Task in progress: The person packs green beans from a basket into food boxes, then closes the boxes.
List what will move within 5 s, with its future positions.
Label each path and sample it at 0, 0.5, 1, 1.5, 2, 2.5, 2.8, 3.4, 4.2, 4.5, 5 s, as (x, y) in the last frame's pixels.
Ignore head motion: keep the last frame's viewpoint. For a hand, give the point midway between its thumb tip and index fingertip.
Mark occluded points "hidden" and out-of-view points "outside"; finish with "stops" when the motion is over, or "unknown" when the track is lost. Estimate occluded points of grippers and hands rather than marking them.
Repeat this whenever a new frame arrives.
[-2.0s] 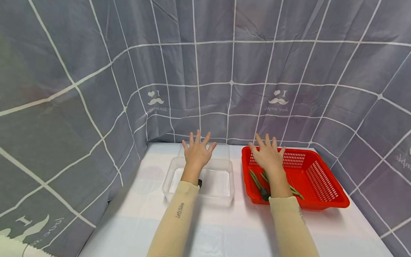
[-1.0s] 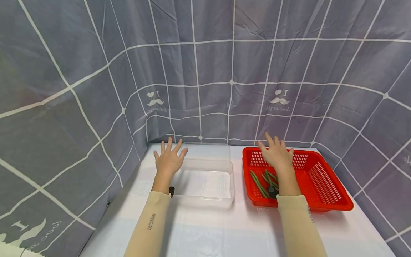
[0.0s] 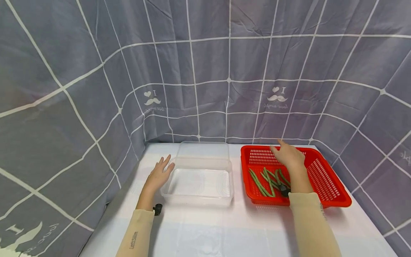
green bean: (286, 181) (286, 181) (286, 181) (286, 181) (286, 181) (287, 181) (286, 180) (288, 174) (244, 150) (228, 151) (216, 160)
right hand: (273, 144) (287, 158) (293, 171) (287, 179) (287, 181) (285, 182) (285, 180) (281, 168) (240, 142) (224, 144) (213, 154)

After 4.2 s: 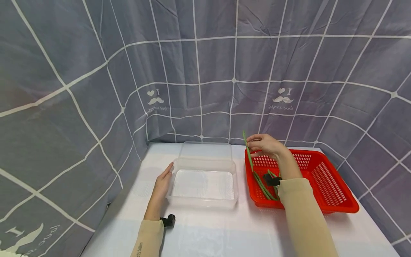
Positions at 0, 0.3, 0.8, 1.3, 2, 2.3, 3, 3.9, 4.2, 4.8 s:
green bean: (249, 152) (232, 152) (220, 161) (214, 173) (214, 182) (215, 185) (217, 189) stops
right hand: (245, 144) (228, 145) (216, 155) (209, 166) (209, 177) (211, 180) (211, 182) (252, 150) (272, 153) (286, 167)

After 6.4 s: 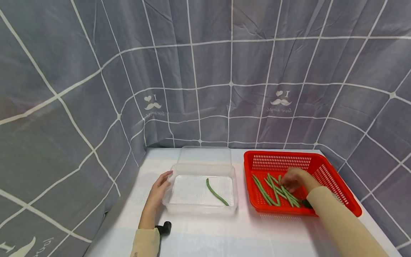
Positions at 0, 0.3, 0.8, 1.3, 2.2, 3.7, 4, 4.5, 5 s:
green bean: (284, 190) (285, 188) (277, 174) (257, 165) (212, 172) (208, 190) (202, 195) stops
right hand: (280, 186) (282, 182) (270, 168) (251, 156) (206, 164) (202, 184) (202, 184) (201, 177) (224, 155)

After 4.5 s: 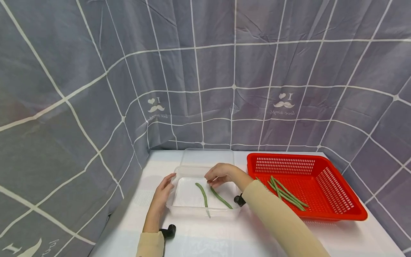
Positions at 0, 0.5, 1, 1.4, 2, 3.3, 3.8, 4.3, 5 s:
green bean: (290, 195) (290, 195) (290, 195) (290, 195) (290, 195) (288, 192) (289, 191) (277, 181) (247, 169)
right hand: (205, 179) (227, 157) (262, 159) (272, 168) (287, 178) (283, 189) (283, 186) (270, 174) (241, 161)

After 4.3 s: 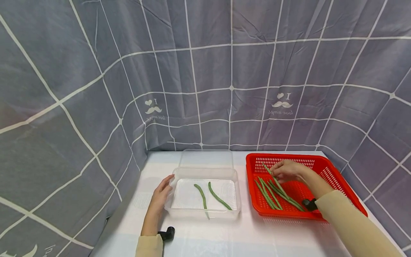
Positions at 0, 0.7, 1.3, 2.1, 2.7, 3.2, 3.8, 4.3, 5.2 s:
green bean: (276, 181) (246, 170) (217, 175) (211, 191) (212, 195) (212, 196) (206, 200) stops
right hand: (269, 175) (239, 162) (211, 169) (204, 185) (205, 192) (206, 193) (203, 190) (204, 175) (243, 163)

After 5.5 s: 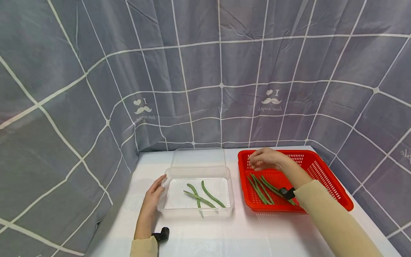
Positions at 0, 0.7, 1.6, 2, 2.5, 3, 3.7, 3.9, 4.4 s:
green bean: (277, 190) (277, 190) (277, 190) (278, 190) (277, 190) (273, 185) (262, 179) (254, 176) (231, 171)

